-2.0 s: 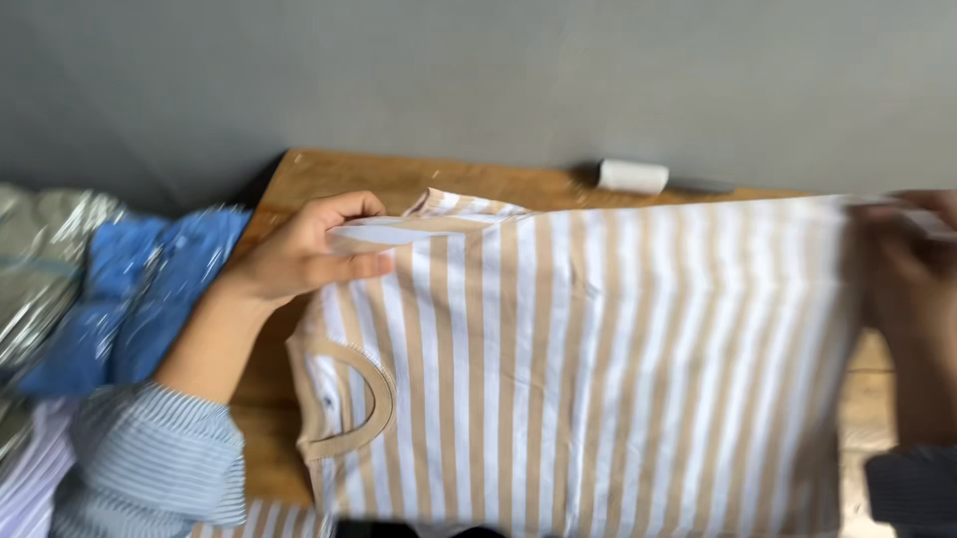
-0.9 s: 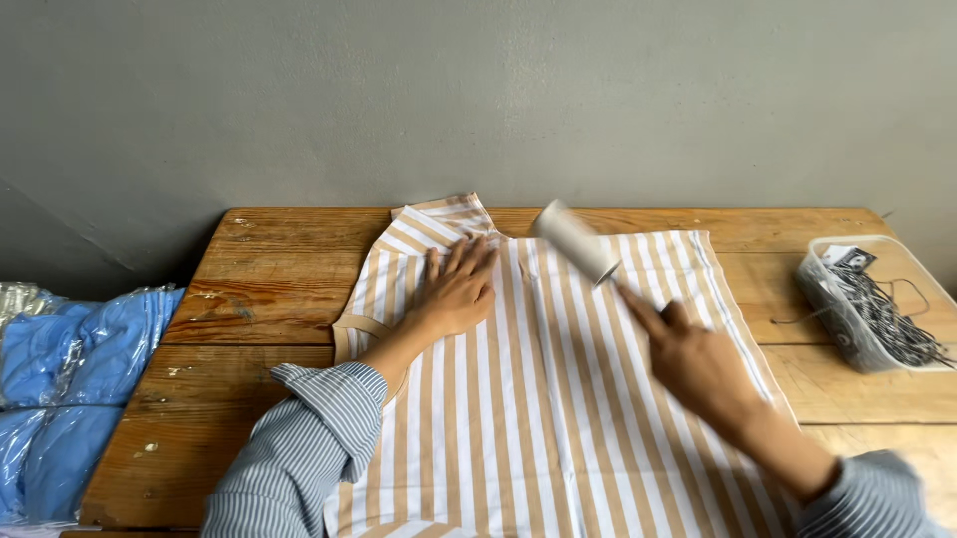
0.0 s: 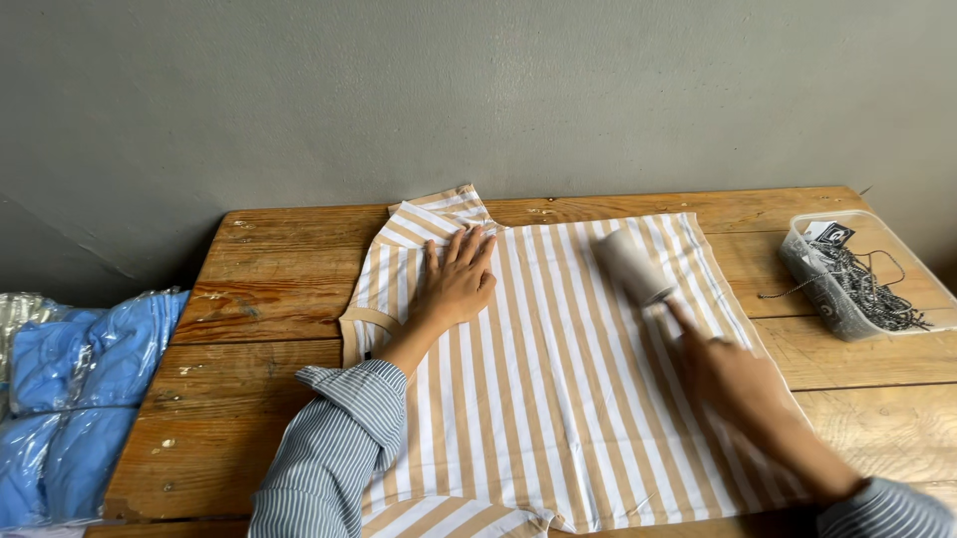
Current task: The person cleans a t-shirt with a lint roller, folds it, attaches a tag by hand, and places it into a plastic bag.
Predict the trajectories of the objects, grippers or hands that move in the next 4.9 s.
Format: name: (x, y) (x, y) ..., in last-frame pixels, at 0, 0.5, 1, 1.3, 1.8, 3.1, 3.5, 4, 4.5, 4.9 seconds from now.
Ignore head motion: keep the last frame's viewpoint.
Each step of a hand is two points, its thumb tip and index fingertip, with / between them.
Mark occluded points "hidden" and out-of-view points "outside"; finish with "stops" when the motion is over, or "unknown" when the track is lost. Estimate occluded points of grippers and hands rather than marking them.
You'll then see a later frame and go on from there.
beige and white striped t-shirt: (561, 371) (561, 371) (561, 371) (561, 371) (550, 367) (552, 365) (552, 349) (549, 326) stops
lint roller with dark handle: (648, 284) (595, 346) (649, 332) (778, 316) (521, 221) (538, 299) (661, 223) (605, 317) (610, 356) (718, 298)
left hand: (488, 270)/(492, 236) (489, 268)/(493, 235) (491, 266)/(495, 234) (447, 254)/(437, 223) (401, 278)/(406, 259) (384, 244)/(373, 240) (386, 217)/(381, 214) (449, 299)/(436, 263) (447, 297)/(436, 262) (450, 278)/(441, 246)
right hand: (690, 353)/(675, 302) (665, 427)/(627, 371) (692, 417)/(681, 360) (804, 384)/(797, 335) (575, 277)/(562, 238) (614, 359)/(575, 316) (699, 283)/(690, 244) (652, 393)/(635, 336) (664, 445)/(647, 384) (742, 373)/(738, 324)

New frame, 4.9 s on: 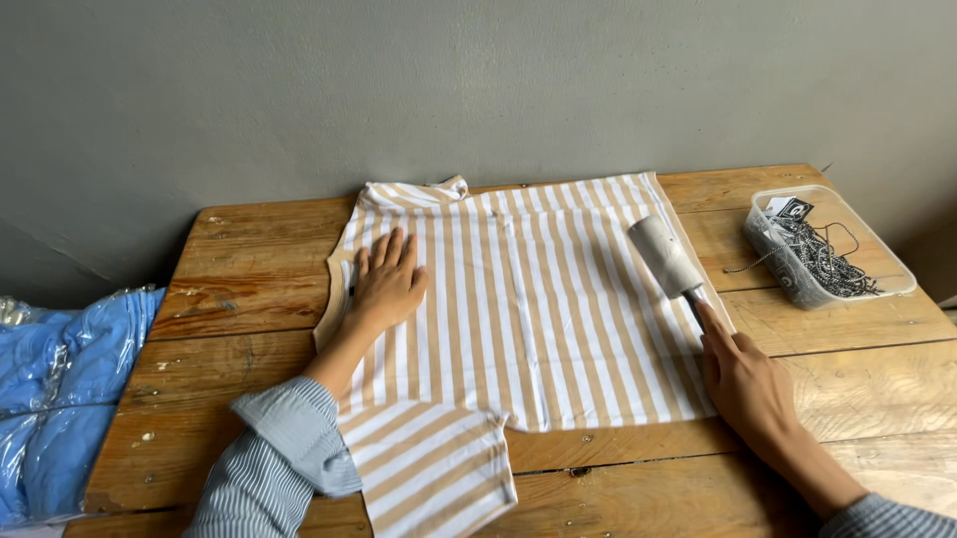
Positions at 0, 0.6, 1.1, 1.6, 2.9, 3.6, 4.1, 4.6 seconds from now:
beige and white striped t-shirt: (523, 306) (523, 306) (523, 306) (523, 306) (523, 306) (523, 306) (501, 324) (481, 305)
lint roller with dark handle: (679, 275) (644, 330) (700, 363) (520, 307) (476, 323) (758, 272) (744, 293) (742, 288)
left hand: (423, 266)/(414, 235) (420, 294)/(406, 258) (420, 295)/(407, 259) (367, 279)/(368, 252) (366, 278)/(368, 250) (387, 489)/(413, 421) (336, 440)/(335, 440) (89, 112)/(94, 88)
right hand: (706, 347)/(700, 300) (679, 423)/(670, 360) (733, 466)/(728, 400) (611, 359)/(565, 322) (546, 375)/(519, 331) (785, 345)/(779, 302) (703, 407)/(689, 392) (847, 161)/(817, 120)

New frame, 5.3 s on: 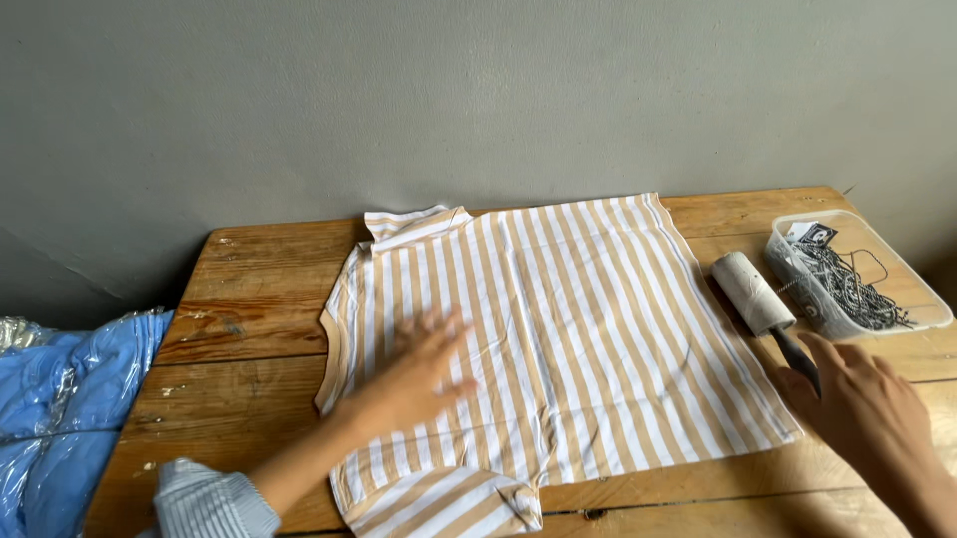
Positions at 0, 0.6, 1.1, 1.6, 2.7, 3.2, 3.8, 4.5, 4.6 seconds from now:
lint roller with dark handle: (767, 311) (759, 351) (606, 245) (587, 309) (618, 402) (660, 445) (576, 317) (458, 275) (425, 324)
left hand: (481, 376)/(473, 316) (591, 486)/(605, 414) (482, 288)/(474, 253) (475, 287)/(472, 252) (475, 284)/(472, 250) (475, 283)/(473, 250) (361, 293)/(357, 266) (341, 299)/(355, 268) (340, 297)/(355, 268)
right hand: (782, 368)/(801, 333) (776, 431)/(783, 381) (642, 305)/(628, 266) (641, 364)/(614, 314) (678, 492)/(660, 423) outside/(697, 481) (630, 382)/(603, 331) (509, 320)/(485, 288) (486, 371)/(453, 338)

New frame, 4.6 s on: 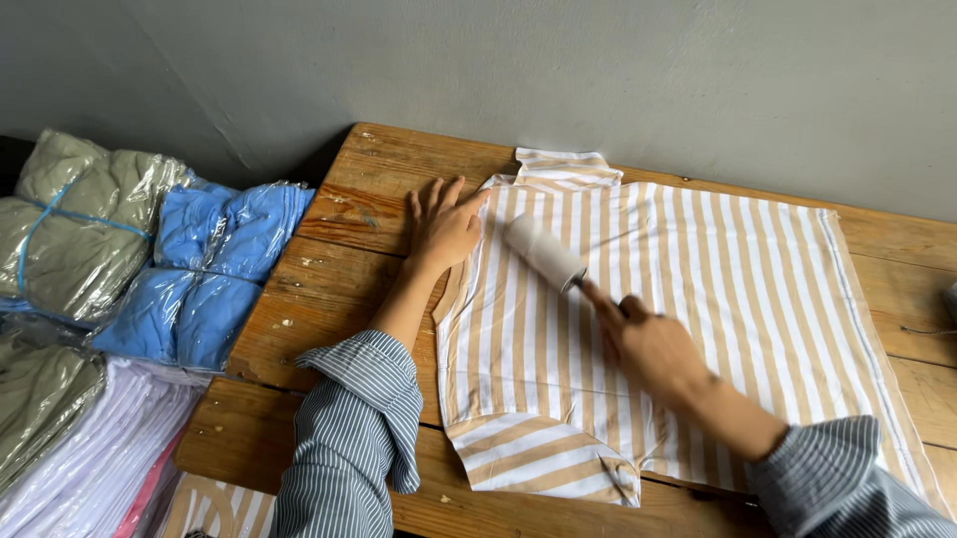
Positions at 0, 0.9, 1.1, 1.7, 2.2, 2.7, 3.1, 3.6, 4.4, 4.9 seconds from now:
beige and white striped t-shirt: (643, 332) (643, 332) (643, 332) (643, 332) (643, 332) (649, 310) (648, 302) (643, 308) (646, 312) (657, 315)
lint roller with dark handle: (562, 267) (561, 460) (653, 351) (707, 259) (949, 278) stops
left hand: (472, 221)/(491, 196) (473, 220)/(491, 192) (473, 220)/(490, 194) (465, 221)/(487, 194) (515, 439)/(553, 376) (496, 380)/(498, 375) (502, 336)/(526, 284) (510, 331)/(536, 304) (528, 279)/(533, 231) (513, 291)/(494, 251)
right hand: (612, 329)/(587, 288) (639, 531)/(603, 468) (690, 430)/(675, 371) (720, 328)/(708, 283) (885, 409)/(907, 348) (900, 493)/(883, 477) (836, 388)/(819, 376) (824, 389)/(812, 372) (823, 390)/(812, 371) (838, 381)/(813, 332)

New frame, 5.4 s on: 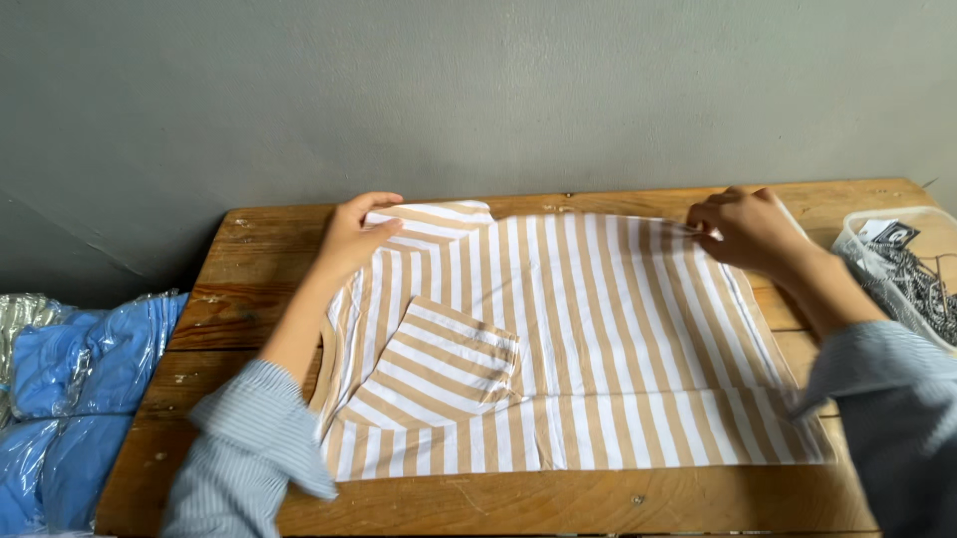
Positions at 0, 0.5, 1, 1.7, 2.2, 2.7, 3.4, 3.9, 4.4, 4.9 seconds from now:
beige and white striped t-shirt: (553, 344) (559, 378) (555, 370) (552, 362) (551, 364) stops
lint roller with dark handle: (788, 221) (788, 221) (788, 221) (788, 221) (814, 252) (793, 252) (743, 300) (789, 365) (874, 420) (449, 332)
left hand: (399, 229)/(402, 204) (369, 317)/(378, 282) (355, 276)/(359, 274) (421, 328)/(421, 259) (387, 320)/(393, 287) (466, 328)/(469, 283) (548, 315)/(530, 270) (537, 312)/(526, 273) (500, 308)/(484, 268) (353, 284)/(348, 274)
right hand: (702, 235)/(695, 230) (722, 290)/(710, 258) (739, 256)/(728, 252) (661, 309)/(651, 284) (826, 309)/(833, 276) (802, 310)/(805, 271) (769, 371)/(755, 313) (802, 453)/(799, 392) (892, 506)/(883, 426) (505, 403)/(476, 346)

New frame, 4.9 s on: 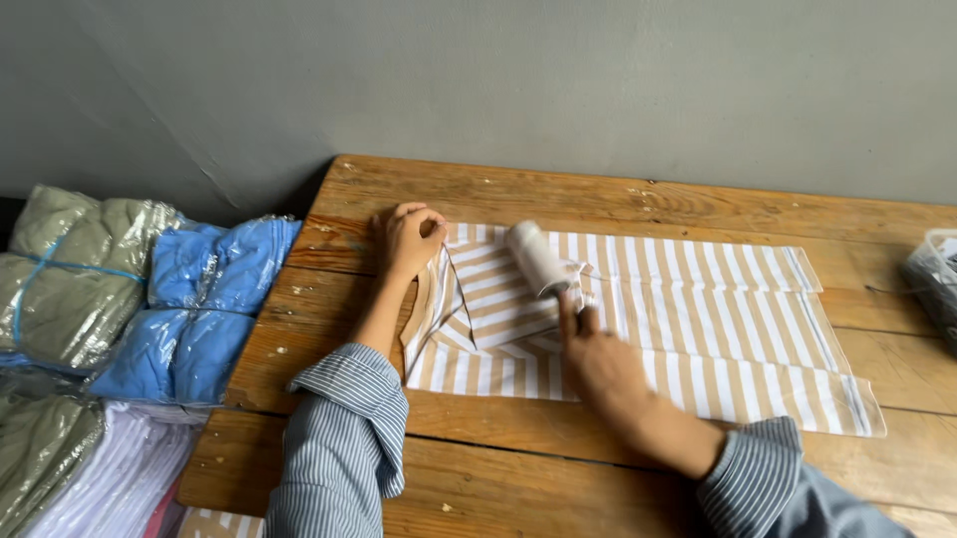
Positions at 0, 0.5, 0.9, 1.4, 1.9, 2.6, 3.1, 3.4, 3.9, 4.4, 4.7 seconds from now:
beige and white striped t-shirt: (621, 321) (621, 321) (621, 321) (581, 314) (716, 309) (626, 305) (608, 305) stops
lint roller with dark handle: (547, 275) (646, 273) (869, 288) (883, 296) (883, 296) (883, 296) (883, 296) (883, 296) (877, 297) (666, 281) (839, 248)
left hand: (447, 231)/(444, 222) (437, 228)/(436, 228) (434, 224)/(441, 214) (773, 274)/(779, 249) (884, 196)/(901, 189) (523, 224)/(555, 219) (498, 213)/(525, 216) (577, 227)/(614, 211) (585, 272)/(575, 239) (526, 253)/(530, 223) (529, 248)/(529, 218)
right hand: (583, 347)/(563, 294) (678, 342)/(666, 287) (864, 343)/(877, 310) (785, 372)/(811, 321) outside (570, 352)/(560, 297) (553, 358)/(546, 318) (627, 366)/(631, 306) (852, 366)/(888, 327) (697, 367)/(683, 316) (824, 316)/(840, 266)

